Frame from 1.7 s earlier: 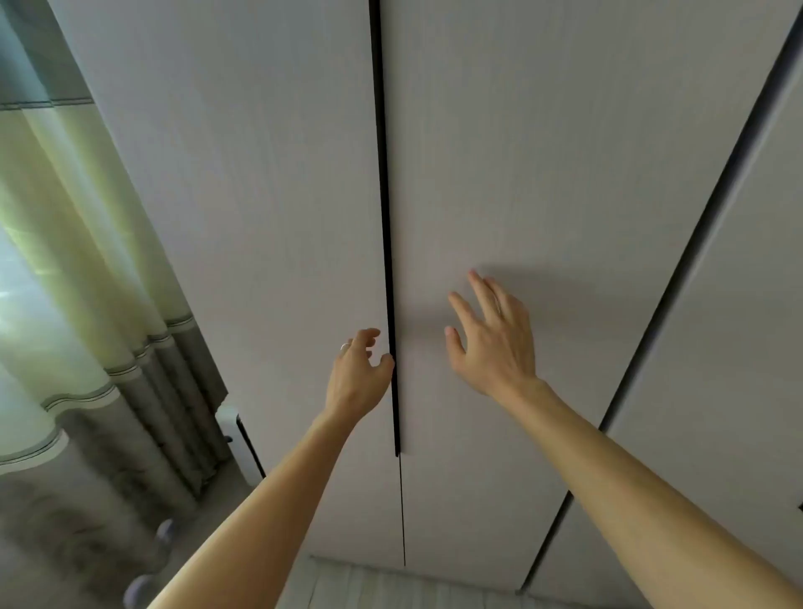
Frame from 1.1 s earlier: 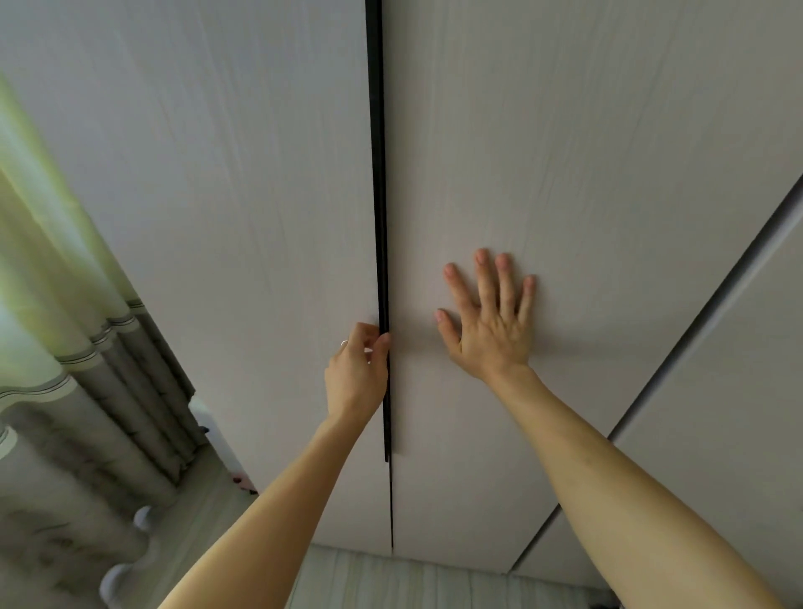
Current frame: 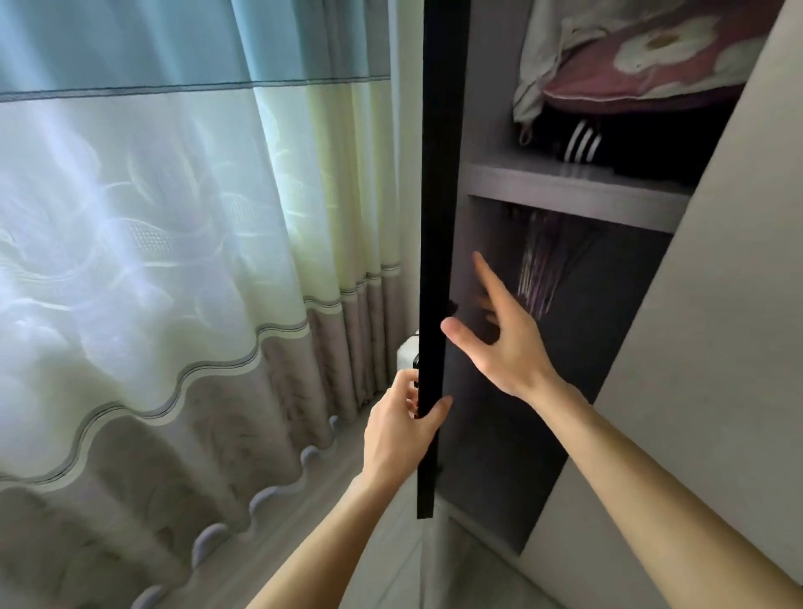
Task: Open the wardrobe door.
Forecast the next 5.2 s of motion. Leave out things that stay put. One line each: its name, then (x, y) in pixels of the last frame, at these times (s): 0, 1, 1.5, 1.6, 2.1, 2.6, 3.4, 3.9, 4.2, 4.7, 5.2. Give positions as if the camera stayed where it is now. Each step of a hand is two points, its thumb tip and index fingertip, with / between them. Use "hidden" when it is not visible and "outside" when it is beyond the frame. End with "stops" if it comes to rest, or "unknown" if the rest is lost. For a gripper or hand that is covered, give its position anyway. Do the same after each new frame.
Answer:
wardrobe door with long black handle: (439, 239) (302, 187) (352, 201) stops
plain wardrobe door without handle: (709, 364) (709, 364) (709, 364) (709, 364) (709, 364) outside outside outside hidden hidden hidden
left hand: (448, 399)/(429, 392) (302, 351)/(298, 339) (410, 386)/(411, 375) (456, 385)/(462, 369) (662, 307)/(651, 252) (669, 286)/(664, 275) (690, 359)/(671, 348) outside outside outside outside
right hand: (443, 320)/(476, 254) (268, 278)/(304, 221) (481, 350)/(480, 324) (539, 371)/(538, 348) outside (785, 254)/outside outside outside outside unknown

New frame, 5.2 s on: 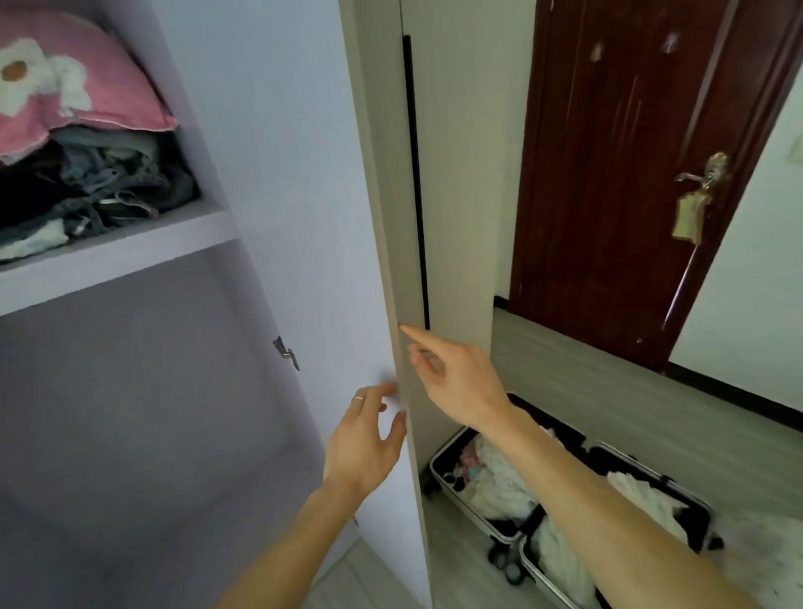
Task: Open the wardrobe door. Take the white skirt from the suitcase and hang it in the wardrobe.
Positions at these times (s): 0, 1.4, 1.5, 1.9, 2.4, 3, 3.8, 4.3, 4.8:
plain wardrobe door without handle: (320, 264) (305, 564) stops
white pleated skirt: (646, 502) (646, 502) (646, 502) (643, 510) (639, 465) (625, 428) outside outside outside
left hand: (403, 411)/(395, 384) (593, 472)/(588, 456) (578, 489)/(573, 472) (554, 526)/(546, 498) (582, 491)/(579, 484) (616, 389)/(583, 386) (394, 597)/outside outside outside
right hand: (415, 354)/(403, 323) (673, 499)/(683, 492) (657, 520)/(670, 516) (651, 552)/(658, 557) (655, 475)/(667, 499) (638, 378)/(655, 392) (501, 507)/(502, 500) (282, 520)/(270, 522) (183, 495)/(165, 494)

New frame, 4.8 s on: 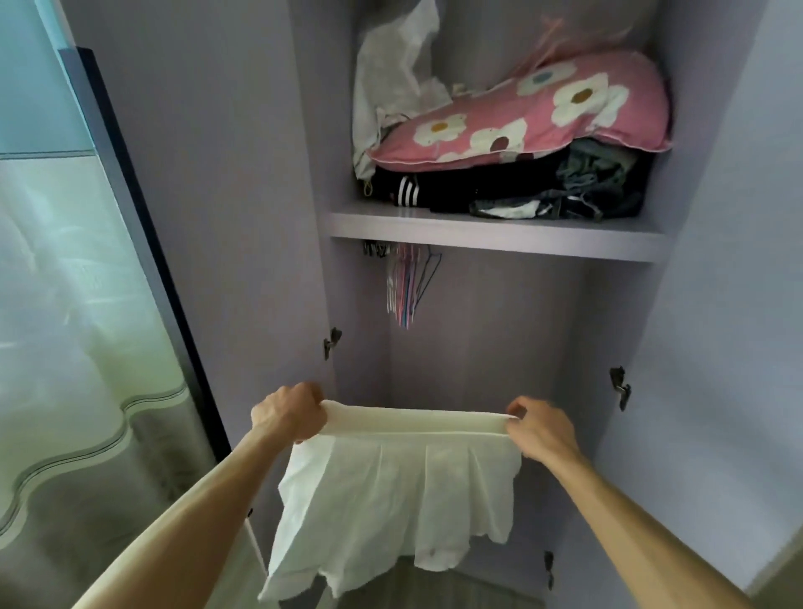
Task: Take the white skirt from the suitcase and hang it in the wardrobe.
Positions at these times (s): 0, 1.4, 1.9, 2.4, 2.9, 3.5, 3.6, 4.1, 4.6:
white pleated skirt: (395, 483) (341, 370) (338, 374) (362, 374) (455, 433) (461, 416) (461, 404) (455, 375) (442, 384)
blue wire hanger: (428, 276) (420, 275) (452, 264) (456, 301) (481, 344) (559, 279) (561, 275) (511, 328) (472, 302)
left hand: (305, 414)/(321, 411) (331, 306)/(333, 275) (331, 309)/(333, 286) (375, 334)/(372, 336) (453, 356)/(459, 356) (490, 351)/(488, 347) (483, 341)/(486, 341) (422, 266)/(435, 256) (445, 279)/(434, 303)
right hand: (516, 425)/(503, 414) (419, 286)/(415, 291) (437, 265)/(440, 271) (450, 325)/(452, 339) (476, 380)/(476, 386) (583, 282)/(587, 296) (580, 282)/(589, 295) (503, 332)/(514, 346) (466, 298)/(479, 316)

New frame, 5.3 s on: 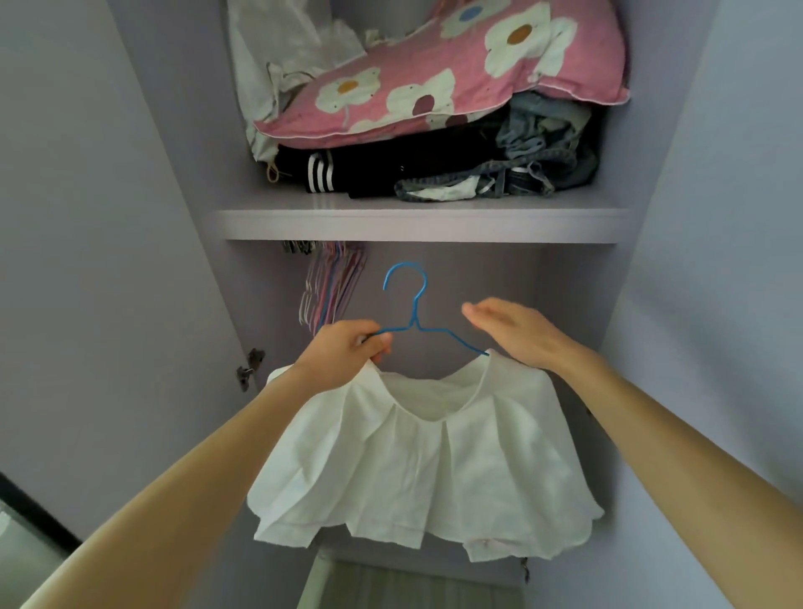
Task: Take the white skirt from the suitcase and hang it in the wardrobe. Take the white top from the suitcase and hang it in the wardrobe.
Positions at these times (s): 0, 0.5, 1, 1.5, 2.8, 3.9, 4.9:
white pleated skirt: (427, 465) (439, 467) (458, 484) (508, 416) (526, 358) (529, 341) (529, 341)
blue wire hanger: (417, 333) (432, 343) (451, 354) (495, 307) (546, 259) hidden hidden
left hand: (385, 336)/(382, 356) (410, 343)/(399, 361) (401, 355)/(399, 333) (435, 262)/(438, 213) (441, 271)/(434, 226) (667, 605)/(673, 590) outside
right hand: (464, 305)/(464, 323) (493, 373)/(498, 392) (497, 385)/(493, 396) (523, 334)/(520, 348) (556, 288)/(571, 277) outside outside

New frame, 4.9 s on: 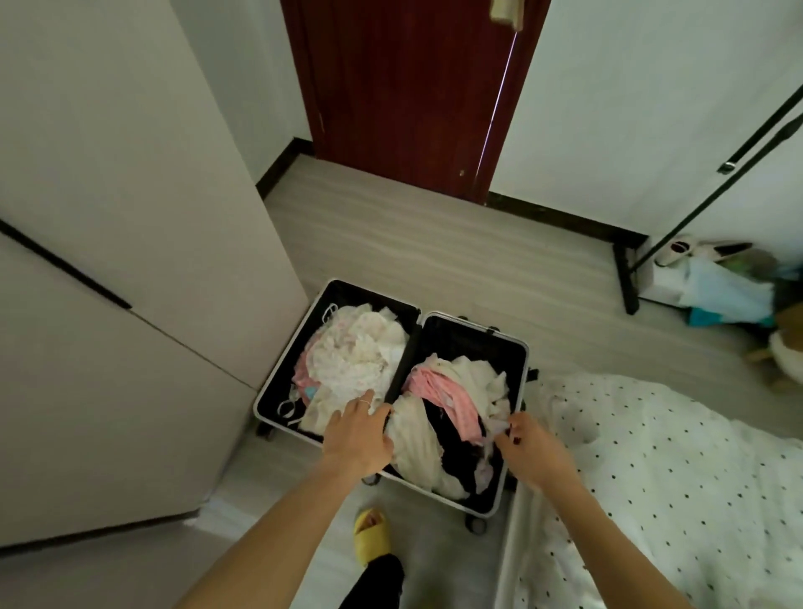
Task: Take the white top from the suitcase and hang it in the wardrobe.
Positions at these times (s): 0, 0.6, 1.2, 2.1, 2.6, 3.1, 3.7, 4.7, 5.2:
white long-sleeved top: (477, 380) (477, 380) (466, 368) (445, 397) outside outside hidden hidden hidden
left hand: (387, 432)/(389, 397) (403, 419)/(390, 398) (407, 417)/(395, 405) (377, 355)/(346, 358) outside outside unknown
right hand: (497, 433)/(508, 421) (473, 405)/(485, 400) (491, 378)/(487, 381) (445, 315)/(467, 333) outside outside unknown

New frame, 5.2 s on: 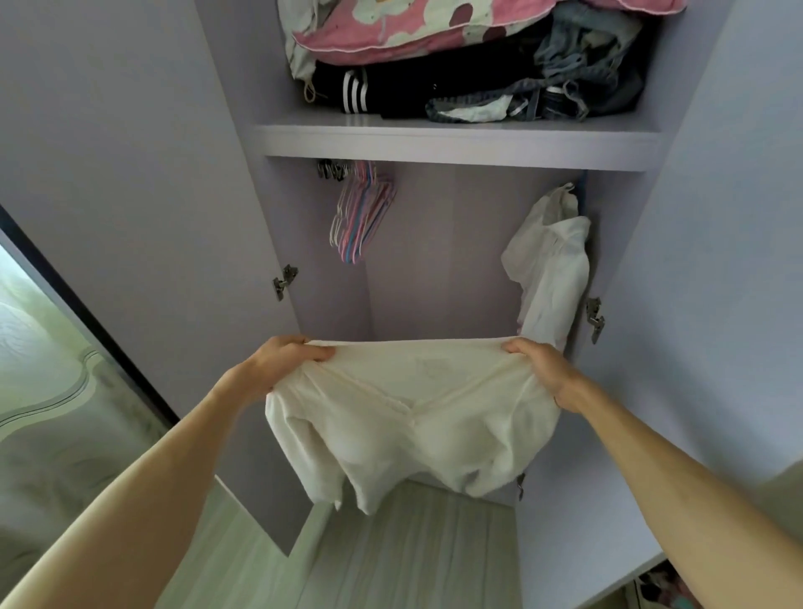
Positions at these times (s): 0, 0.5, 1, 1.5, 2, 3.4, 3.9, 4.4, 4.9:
white long-sleeved top: (412, 414) (424, 444) (433, 404) (329, 354) (276, 299) (313, 328) (368, 440) (373, 418) (425, 387)
pale pink wire hanger: hidden hidden hidden hidden hidden (401, 254) (378, 317) (462, 340) (507, 349)
left hand: (335, 355)/(326, 360) (439, 358)/(420, 299) (427, 322)/(414, 341) (333, 264)/(348, 248) (261, 217)/(266, 212) (308, 250)/(315, 264) (367, 343)/(367, 354) (423, 335)/(416, 345) (374, 347)/(377, 326)
right hand: (504, 345)/(497, 363) (445, 343)/(457, 353) (440, 301)/(446, 314) (374, 250)/(368, 258) (356, 221)/(365, 225) (417, 267)/(417, 279) (420, 357)/(426, 376) (464, 305)/(478, 319) (471, 309)/(479, 324)

